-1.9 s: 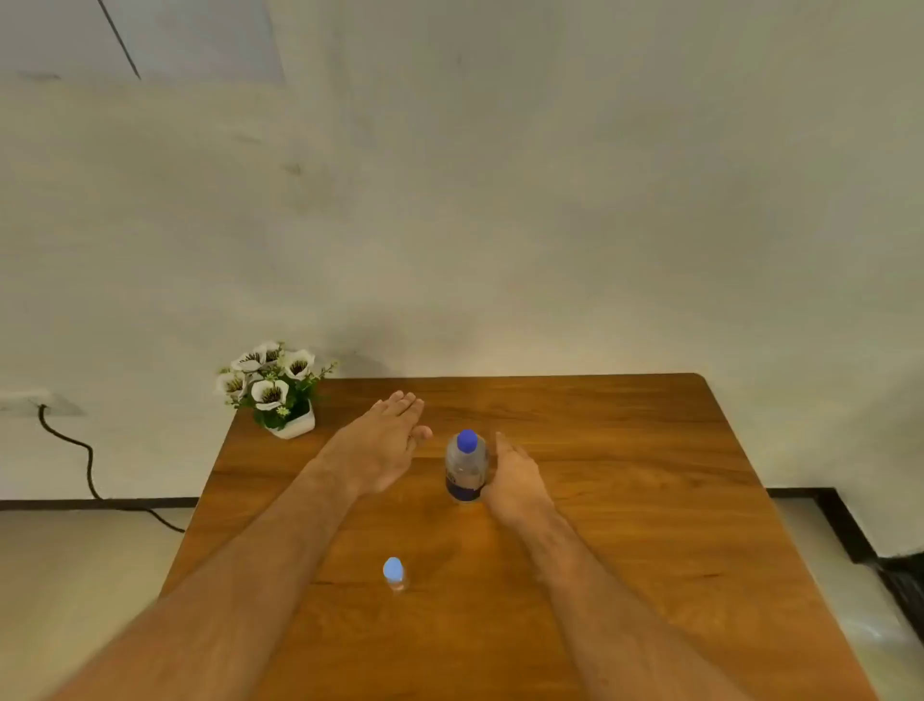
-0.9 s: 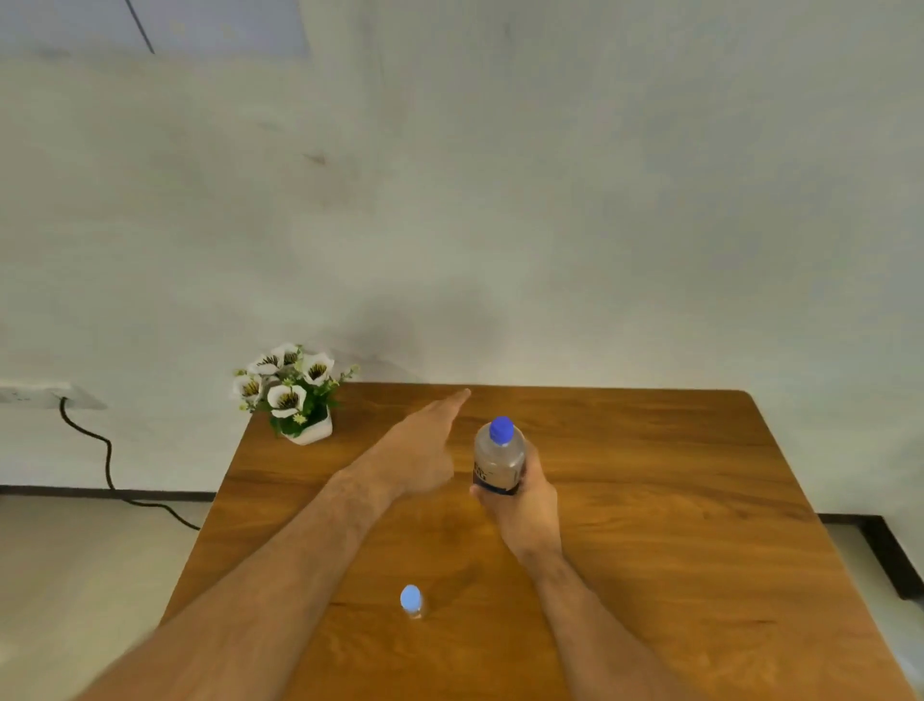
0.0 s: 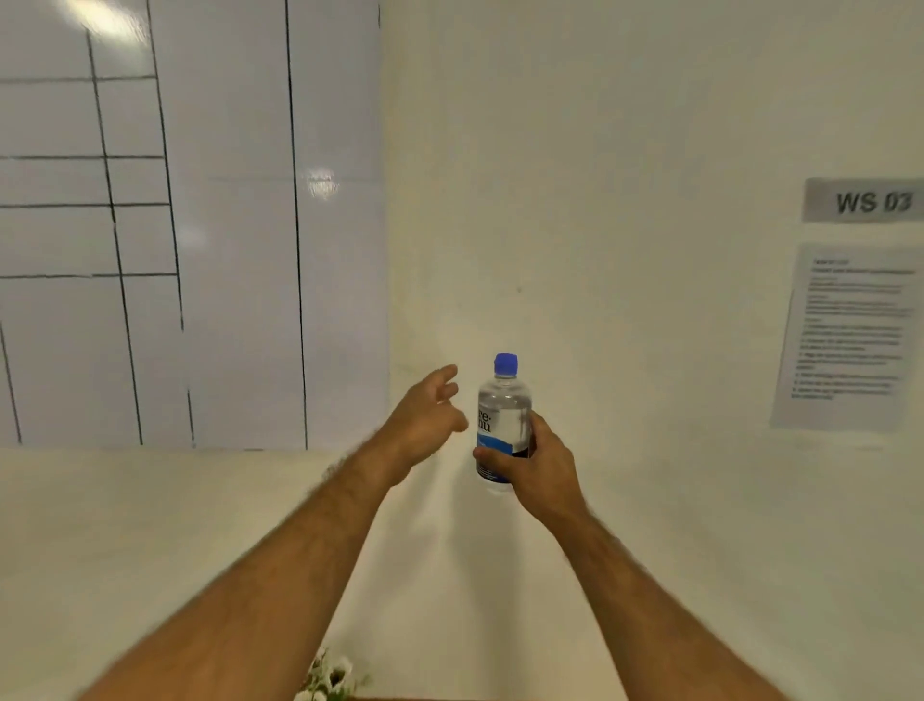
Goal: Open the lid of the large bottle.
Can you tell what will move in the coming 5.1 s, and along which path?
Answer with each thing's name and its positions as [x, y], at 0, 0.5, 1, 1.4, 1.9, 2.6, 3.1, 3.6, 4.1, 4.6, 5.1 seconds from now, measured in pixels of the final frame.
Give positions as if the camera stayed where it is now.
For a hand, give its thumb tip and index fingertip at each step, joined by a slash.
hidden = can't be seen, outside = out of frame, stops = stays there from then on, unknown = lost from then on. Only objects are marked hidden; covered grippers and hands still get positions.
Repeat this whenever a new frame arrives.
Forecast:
large clear bottle with blue label: [504, 428] [500, 399] [516, 389] [514, 390] [513, 404] [525, 405] [511, 487] [501, 615] outside outside outside
dark blue bottle cap: [505, 364] [503, 320] [521, 314] [522, 313] [517, 326] [463, 330] [447, 427] [436, 585] outside outside outside
left hand: [461, 420]/[454, 364] [507, 328]/[522, 307] [526, 314]/[538, 301] [523, 314]/[533, 293] [521, 325]/[532, 317] [472, 335]/[473, 314] [455, 439]/[454, 413] [443, 602]/[442, 573] outside outside outside
right hand: [475, 451]/[502, 419] [470, 413]/[497, 378] [485, 403]/[518, 367] [483, 403]/[517, 368] [482, 416]/[513, 379] [494, 422]/[524, 386] [482, 506]/[512, 466] [475, 645]/[510, 593] outside outside outside

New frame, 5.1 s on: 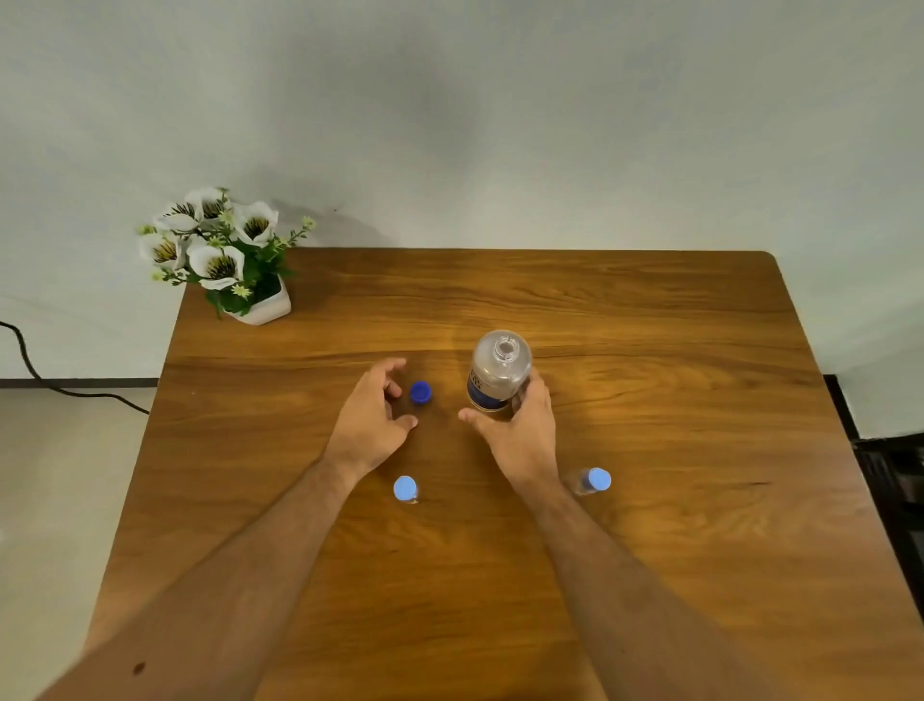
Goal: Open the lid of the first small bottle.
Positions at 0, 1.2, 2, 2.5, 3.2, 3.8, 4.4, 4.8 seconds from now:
small clear bottle: [410, 497] [419, 390] hidden hidden hidden hidden hidden outside
small light blue cap: [404, 489] [414, 357] hidden hidden hidden hidden hidden hidden
left hand: [416, 421]/[403, 360] [402, 390]/[415, 340] unknown
right hand: [458, 414]/[516, 365] [400, 398]/[402, 385] unknown

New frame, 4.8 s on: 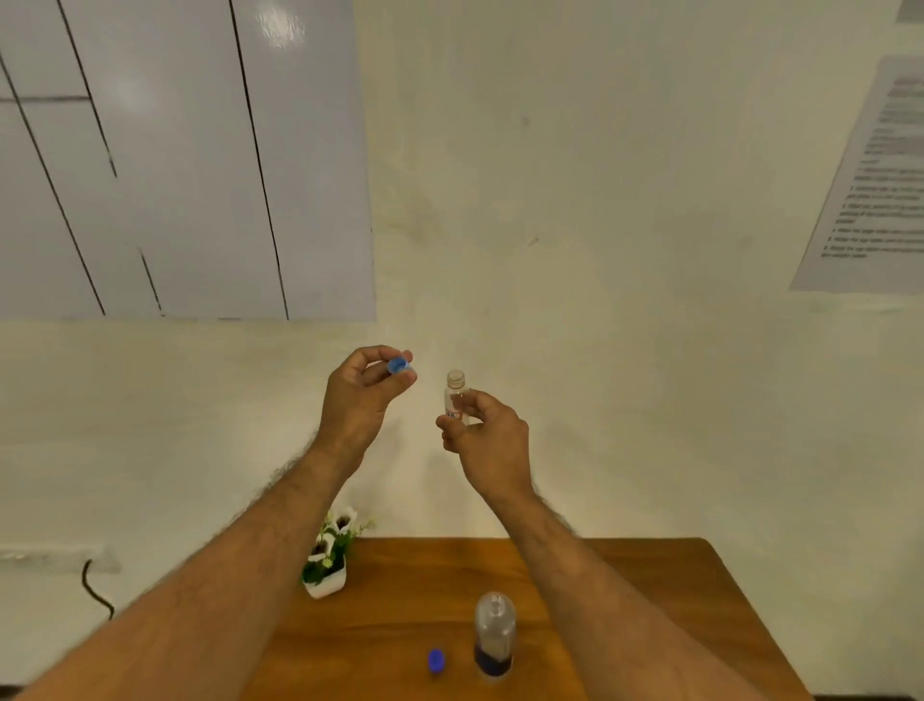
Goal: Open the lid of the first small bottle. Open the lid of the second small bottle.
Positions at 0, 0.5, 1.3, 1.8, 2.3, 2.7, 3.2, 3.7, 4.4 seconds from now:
small clear bottle: [456, 396] [439, 565] outside stops
small light blue cap: [397, 364] [378, 551] outside outside stops
small clear bottle: outside outside outside outside outside outside outside [573, 521] [568, 317]
small light blue cap: outside outside outside outside outside outside outside [577, 495] [581, 281]
left hand: [411, 370]/[402, 356] [391, 565]/[388, 537] outside outside/[354, 693] [455, 688]/[482, 639] outside/[552, 683] outside/[599, 699] [580, 498]/[591, 493] [578, 273]/[598, 266]
right hand: [443, 417]/[453, 395] [427, 582]/[436, 559] outside outside [579, 657]/[550, 621] outside outside [562, 549]/[560, 527] [560, 340]/[554, 324]

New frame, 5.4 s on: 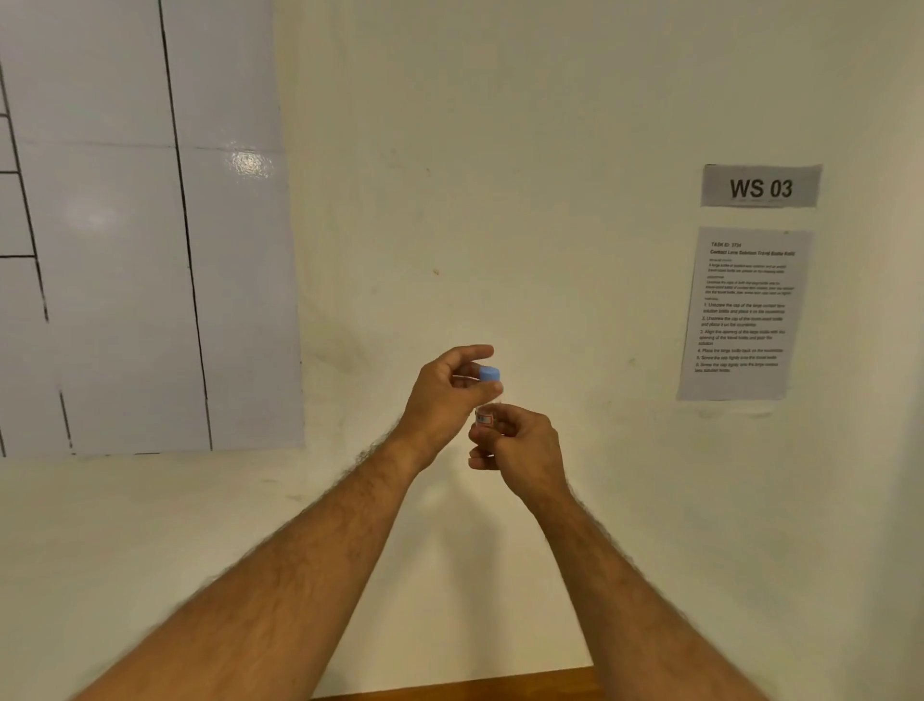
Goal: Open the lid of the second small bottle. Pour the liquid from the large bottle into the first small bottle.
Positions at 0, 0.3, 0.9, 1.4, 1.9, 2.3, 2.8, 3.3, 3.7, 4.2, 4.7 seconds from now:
small clear bottle: [485, 409] [486, 409] [492, 419] [507, 493] [519, 646] outside outside stops
small light blue cap: [488, 374] [489, 373] [458, 381] [461, 484] [470, 645] outside outside outside stops
left hand: [494, 380]/[495, 349] [498, 379]/[498, 355] [474, 386]/[455, 372] [472, 493]/[463, 472] [487, 658]/[475, 627] outside outside outside outside outside outside
right hand: [478, 431]/[479, 413] [477, 432]/[477, 416] [482, 446]/[486, 418] [493, 516]/[502, 494] [504, 669]/[512, 644] outside outside outside outside outside outside

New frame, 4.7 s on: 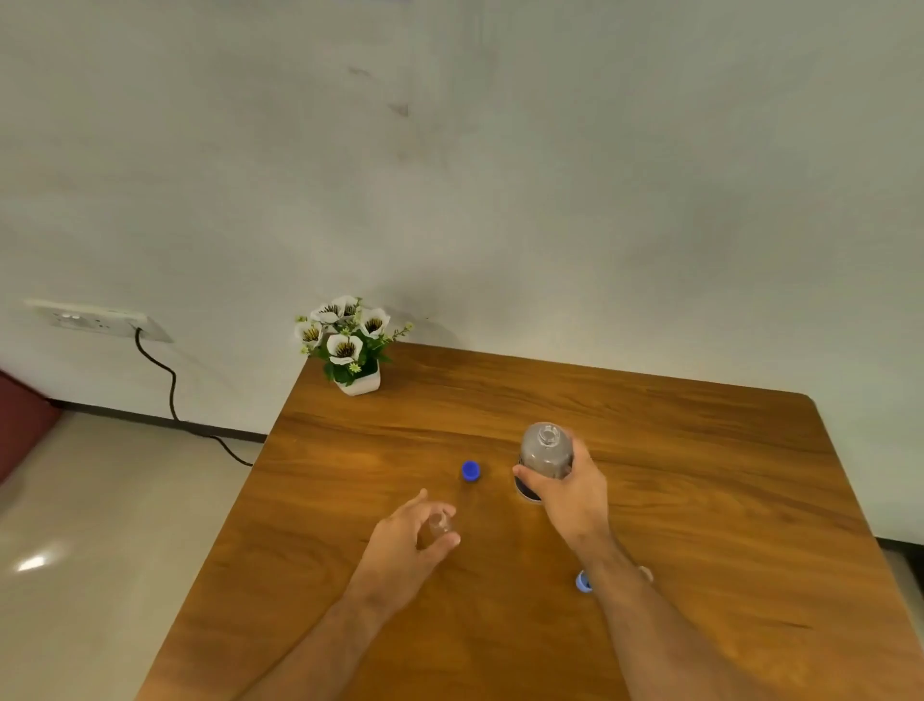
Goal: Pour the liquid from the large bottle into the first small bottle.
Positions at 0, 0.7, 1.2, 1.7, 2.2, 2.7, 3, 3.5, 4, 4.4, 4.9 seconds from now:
large clear bottle with blue label: [543, 460] [616, 388] [644, 398] [637, 405] [646, 396] [651, 386] [651, 388] [649, 388] [643, 397] [645, 400] [648, 413]
small clear bottle: [437, 526] [514, 327] [543, 340] [526, 358] [525, 363] [524, 365] [526, 367] [522, 371] [518, 381] [520, 388] [527, 399]
left hand: [459, 533]/[458, 509] [532, 324]/[552, 301] [596, 346]/[582, 326] [576, 370]/[557, 362] [574, 375]/[552, 371] [576, 374]/[552, 369] [574, 376]/[551, 370] [575, 377]/[552, 371] [568, 389]/[547, 384] [573, 395]/[548, 389] [580, 409]/[555, 400]
right hand: [511, 473]/[552, 428] [563, 408]/[598, 304] [572, 416]/[605, 304] [566, 432]/[579, 336] [584, 429]/[583, 332] [591, 420]/[583, 326] [593, 423]/[585, 328] [594, 427]/[587, 333] [589, 433]/[582, 340] [591, 439]/[585, 344] [596, 450]/[594, 347]

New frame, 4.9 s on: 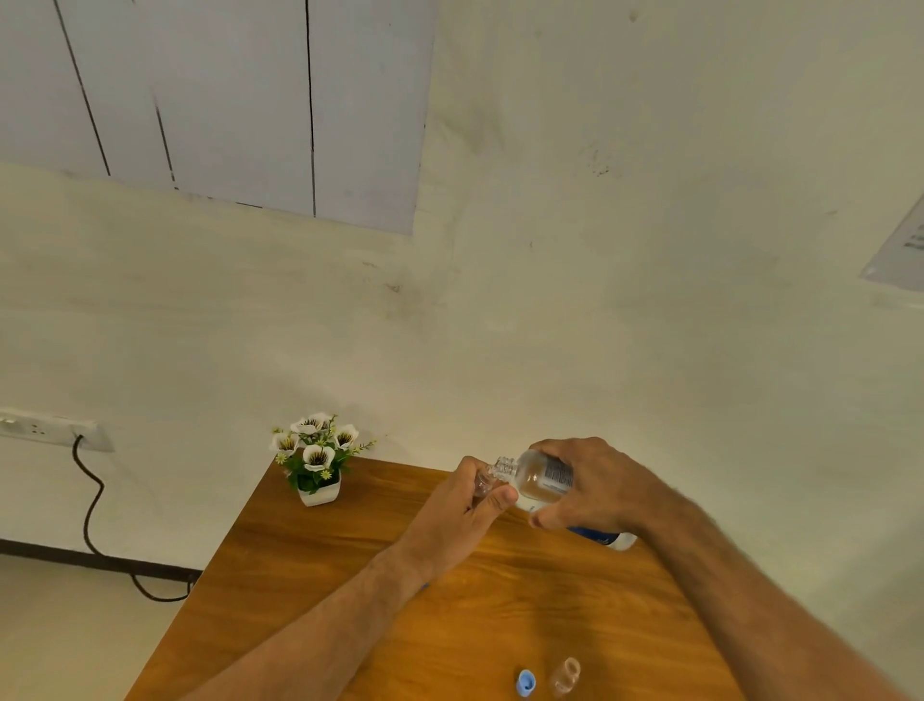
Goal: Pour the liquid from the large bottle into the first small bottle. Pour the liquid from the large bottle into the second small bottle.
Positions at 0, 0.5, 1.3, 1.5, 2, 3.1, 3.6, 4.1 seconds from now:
large clear bottle with blue label: [560, 494] [558, 499] [496, 537] [484, 563] [470, 612] [583, 570] [658, 618] [663, 601]
small clear bottle: [484, 483] [485, 487] [426, 526] [407, 571] [380, 653] [382, 663] stops
small clear bottle: [564, 675] [564, 675] [564, 675] [564, 675] [564, 675] [564, 675] [564, 675] [575, 562]
left hand: [518, 486]/[501, 487] [519, 491]/[499, 495] [443, 535]/[446, 520] [423, 588]/[424, 562] [395, 679]/[398, 635] [539, 647]/[530, 590] outside/[574, 632] [593, 579]/[588, 567]
right hand: [529, 519]/[525, 451] [529, 522]/[522, 462] [468, 547]/[501, 491] [455, 578]/[493, 520] [441, 632]/[478, 577] [555, 574]/[598, 528] [632, 624]/[665, 576] [630, 608]/[660, 551]

